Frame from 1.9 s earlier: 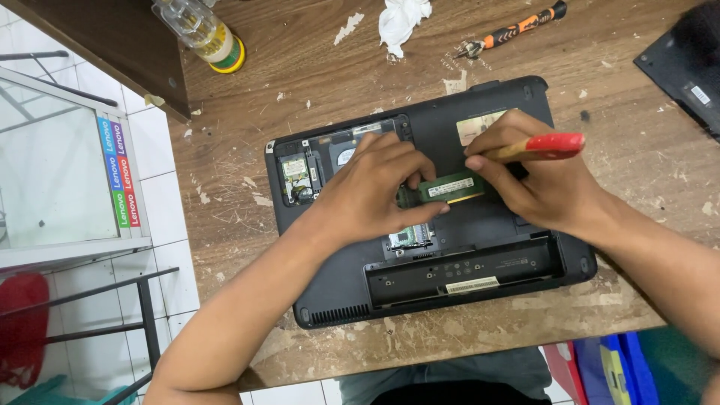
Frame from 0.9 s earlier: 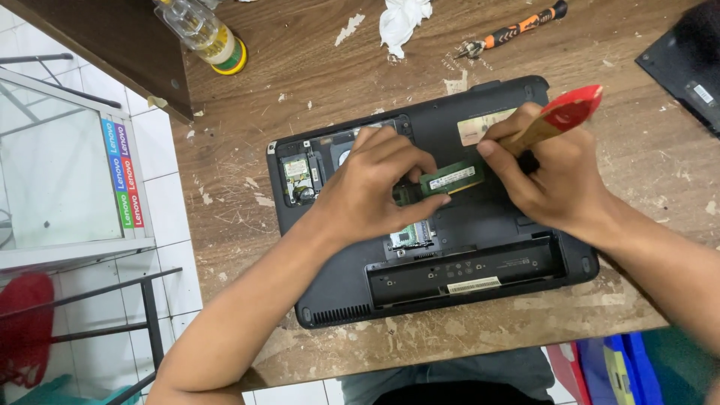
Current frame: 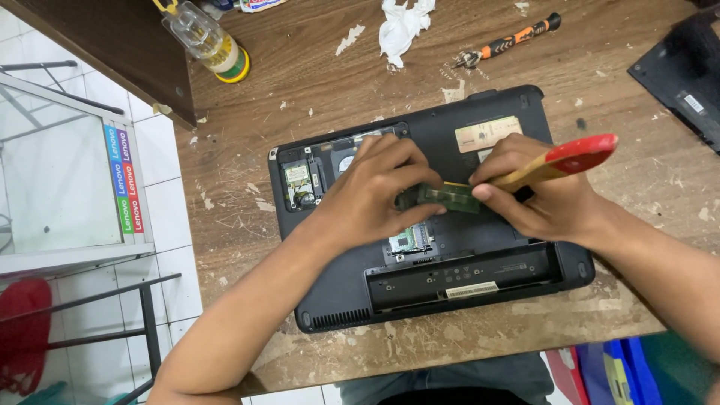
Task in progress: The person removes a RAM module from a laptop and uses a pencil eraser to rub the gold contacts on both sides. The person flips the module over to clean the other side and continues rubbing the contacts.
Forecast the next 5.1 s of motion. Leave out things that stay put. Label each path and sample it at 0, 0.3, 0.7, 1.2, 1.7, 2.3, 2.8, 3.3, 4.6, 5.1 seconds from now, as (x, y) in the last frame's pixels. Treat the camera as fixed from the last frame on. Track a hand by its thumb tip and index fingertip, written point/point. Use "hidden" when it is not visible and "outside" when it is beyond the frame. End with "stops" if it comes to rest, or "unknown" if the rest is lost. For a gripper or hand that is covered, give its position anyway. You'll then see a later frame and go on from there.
green RAM module: (448, 197) (450, 195) (449, 194) (448, 188) (446, 189) (446, 192) (443, 196) (439, 181) stops
wooden brush with red-tipped handle: (538, 170) (537, 137) (523, 137) (510, 170) (530, 187) (519, 169) (515, 207) (548, 174) (524, 198) (518, 186)
left hand: (443, 216)/(439, 187) (443, 211)/(442, 180) (442, 211)/(437, 181) (435, 195)/(445, 159) (454, 233)/(447, 154) (440, 227)/(449, 158) (424, 225)/(456, 169) (434, 200)/(444, 163) stops
right hand: (475, 189)/(477, 185) (475, 160)/(484, 167) (472, 161)/(479, 165) (462, 193)/(467, 189) (470, 215)/(463, 199) (462, 196)/(460, 180) (459, 228)/(456, 211) (475, 188)/(469, 169) (459, 212)/(457, 196) (461, 194)/(463, 182)

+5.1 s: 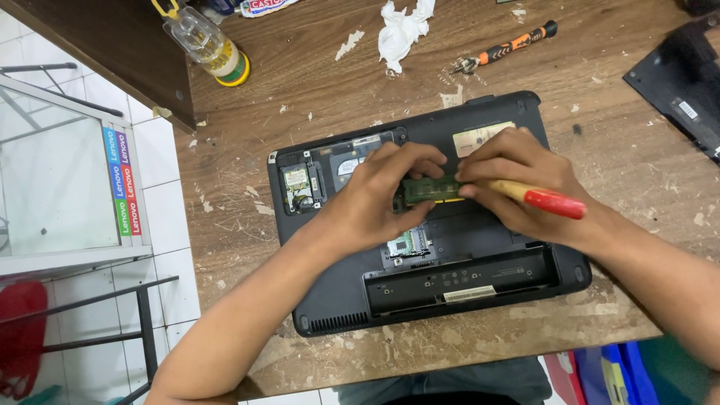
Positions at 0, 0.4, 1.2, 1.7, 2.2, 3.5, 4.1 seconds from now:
wooden brush with red-tipped handle: (515, 191) (511, 196) (508, 206) (505, 215) (531, 176) (512, 182) (523, 197)
right hand: (459, 199)/(461, 188) (456, 200)/(460, 191) (457, 203)/(459, 196) (456, 218)/(457, 213) (466, 198)/(462, 190) (461, 213)/(460, 200) (463, 227)/(464, 215)

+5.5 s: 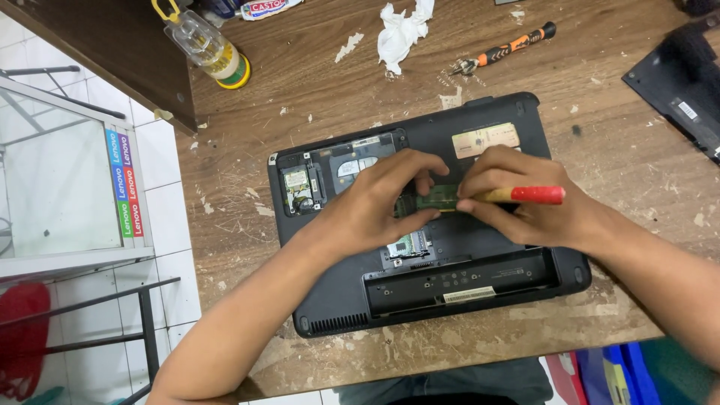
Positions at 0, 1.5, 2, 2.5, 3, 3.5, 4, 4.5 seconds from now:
green RAM module: (442, 198) (447, 199) (446, 192) (448, 178) (446, 189) (448, 190) (447, 191) (441, 183)
wooden brush with red-tipped handle: (506, 195) (517, 164) (525, 153) (540, 193) (534, 201) (542, 144) (530, 187) (557, 143)
left hand: (438, 214)/(444, 174) (436, 210)/(444, 176) (427, 188)/(441, 170) (437, 218)/(451, 164) (438, 212)/(462, 145) (445, 219)/(460, 147) (444, 220)/(458, 147) (417, 207)/(456, 148)
right hand: (460, 210)/(466, 201) (467, 181)/(471, 177) (472, 163)/(484, 172) (471, 212)/(471, 200) (463, 210)/(462, 197) (481, 148)/(486, 148) (466, 202)/(469, 192) (492, 139)/(495, 137)

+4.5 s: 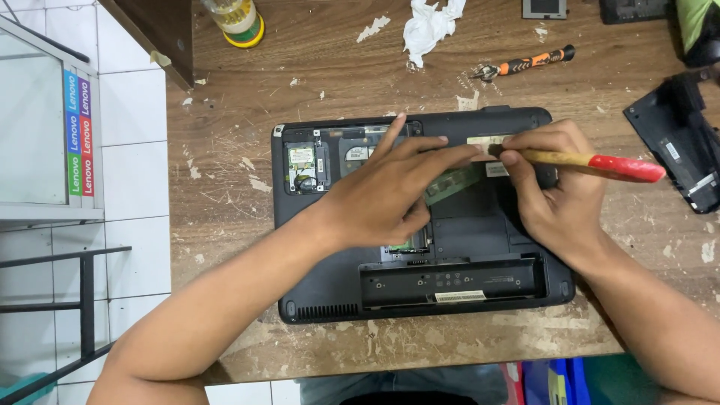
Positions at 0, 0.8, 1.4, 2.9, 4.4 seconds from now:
green RAM module: (451, 183) (452, 186) (458, 203) (466, 212) (469, 198)
wooden brush with red-tipped handle: (571, 161) (555, 192) (569, 149) (544, 180) (577, 161)
left hand: (421, 205)/(475, 151) (441, 209)/(440, 182) (443, 223)/(453, 186) (441, 220)/(457, 182) (444, 205)/(443, 183)
right hand: (508, 148)/(512, 146) (484, 208)/(482, 193) (492, 167)/(496, 165) (473, 198)/(480, 183) (495, 168)/(504, 161)

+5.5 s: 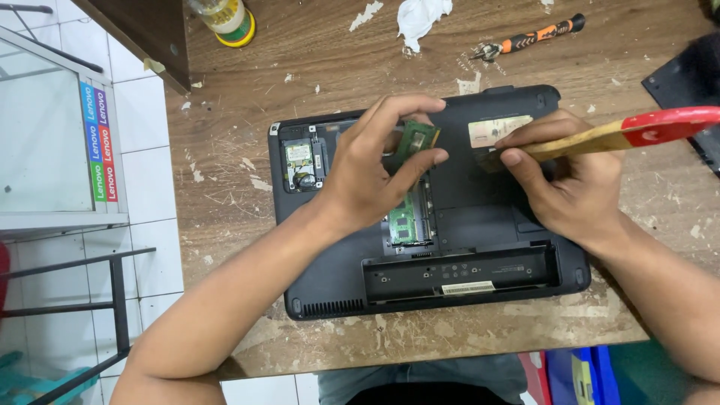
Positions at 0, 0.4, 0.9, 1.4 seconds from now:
green RAM module: (416, 142) (438, 175) (438, 171) (432, 167)
wooden brush with red-tipped handle: (596, 139) (598, 142) (591, 218) (515, 223)
left hand: (440, 151)/(440, 112) (434, 162)/(440, 160) (450, 165)/(428, 176) (435, 149)/(414, 169)
right hand: (505, 150)/(512, 143) (507, 152)/(513, 143) (489, 223)/(491, 195) (487, 187)/(468, 177)

